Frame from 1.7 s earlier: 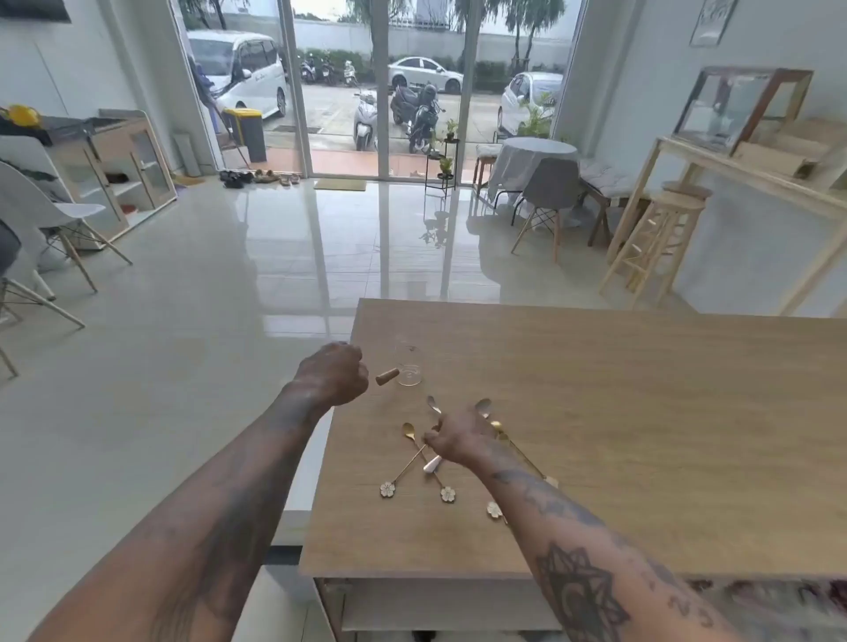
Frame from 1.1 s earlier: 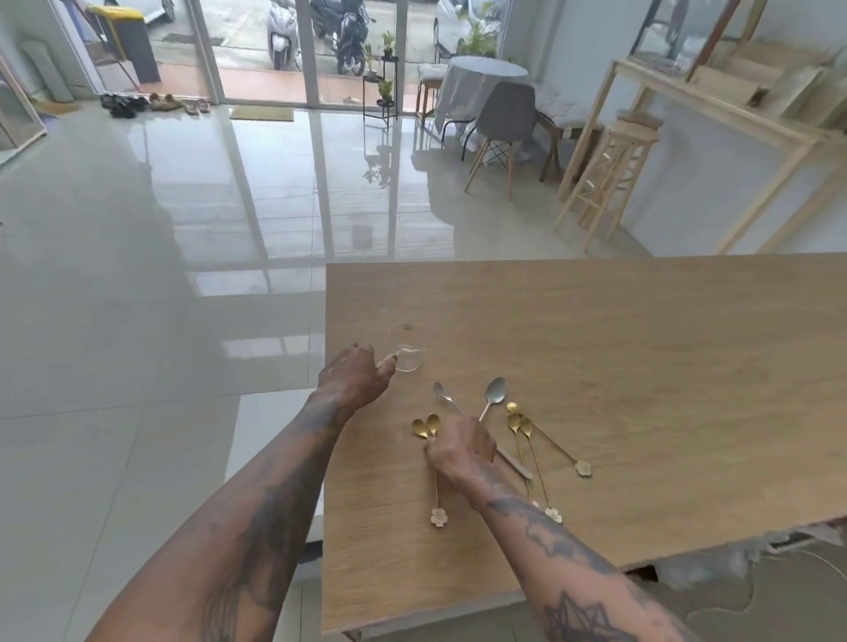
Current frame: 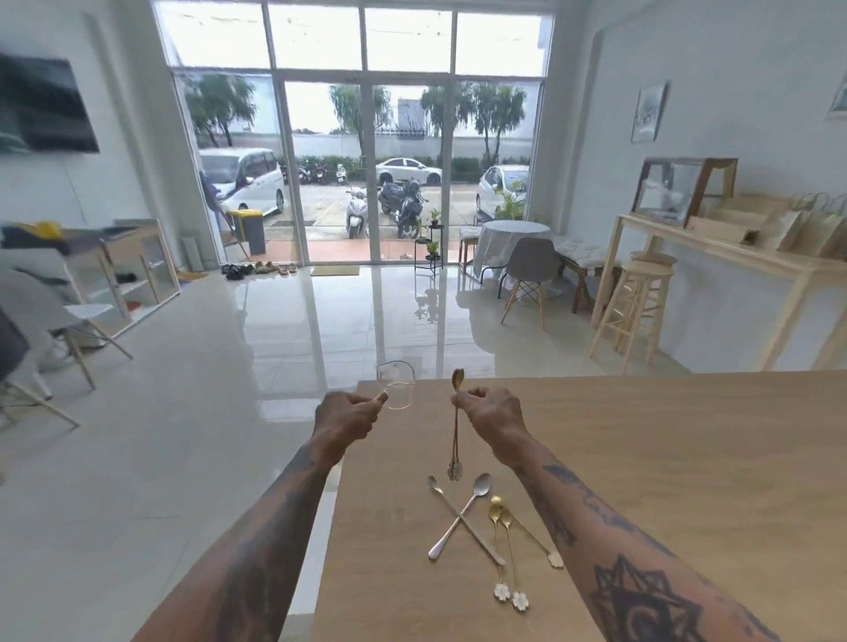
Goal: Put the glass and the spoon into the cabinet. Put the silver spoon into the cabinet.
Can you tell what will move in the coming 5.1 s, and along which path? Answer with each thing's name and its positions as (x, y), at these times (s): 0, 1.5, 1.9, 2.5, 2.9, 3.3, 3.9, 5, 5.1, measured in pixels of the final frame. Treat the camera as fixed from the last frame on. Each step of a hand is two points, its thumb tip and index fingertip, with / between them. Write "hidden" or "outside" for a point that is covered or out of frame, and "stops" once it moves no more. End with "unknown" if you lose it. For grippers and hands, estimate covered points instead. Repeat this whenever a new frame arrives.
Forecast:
small glass cup with wooden handle: (396, 384) outside outside (391, 638) outside stops
pair of gold flower spoons: (457, 424) outside outside outside outside stops
left hand: (387, 395)/(380, 408) outside outside outside outside outside (415, 534)/(416, 541) (434, 520)/(432, 526) (447, 515)/(440, 522)
right hand: (453, 394)/(460, 409) outside unknown

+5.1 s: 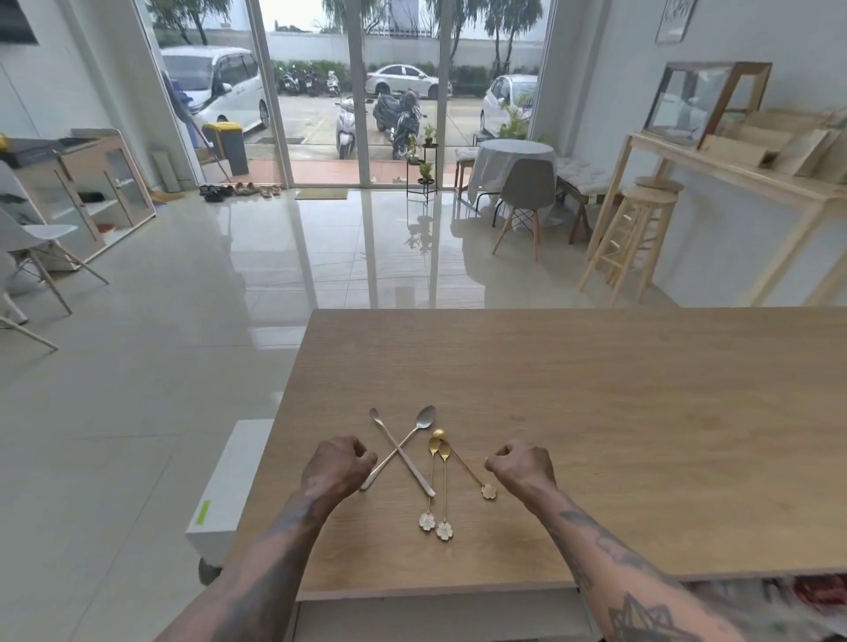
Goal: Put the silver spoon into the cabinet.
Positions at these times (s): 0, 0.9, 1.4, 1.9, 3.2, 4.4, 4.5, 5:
pair of long silver spoons: (398, 449) (389, 455) (379, 468) (362, 394) outside (391, 591) (393, 593) outside
gold flower spoon: (464, 463) (473, 445) (481, 450) (501, 396) outside (432, 577) (433, 587) (433, 587)
left hand: (374, 451)/(369, 456) (397, 459)/(388, 460) (377, 479)/(378, 480) (367, 398)/(369, 401) outside (391, 576)/(377, 578) (385, 567)/(377, 574) (363, 641)/outside
right hand: (491, 462)/(488, 467) (478, 455)/(480, 464) (484, 460)/(484, 473) (498, 401)/(504, 418) outside (440, 580)/(441, 584) (439, 580)/(441, 588) (502, 615)/(508, 639)

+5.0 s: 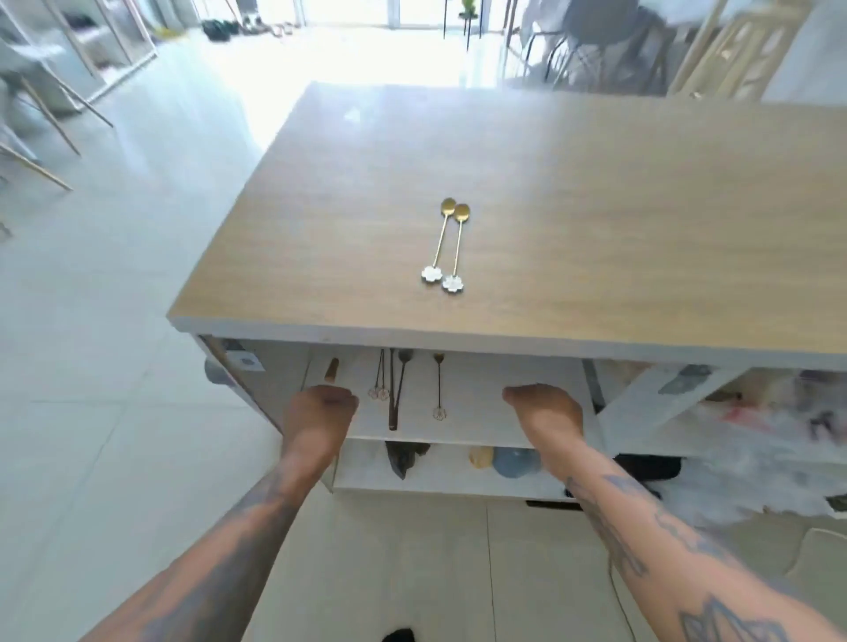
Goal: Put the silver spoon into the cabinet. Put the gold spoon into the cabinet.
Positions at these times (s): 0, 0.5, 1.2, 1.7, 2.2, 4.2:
gold flower spoon: (441, 240) (441, 240) (442, 235) (423, 230) outside (370, 377)
gold flower spoon: (458, 248) (458, 248) (458, 243) (476, 245) outside (439, 378)
left hand: (354, 402)/(356, 412) (285, 297)/(296, 317) (440, 224)/(430, 237) (434, 217)/(421, 229) outside (372, 375)/(354, 368)
right hand: (515, 394)/(519, 417) (705, 294)/(686, 319) (465, 231)/(475, 240) (471, 231)/(480, 234) outside (430, 362)/(427, 365)

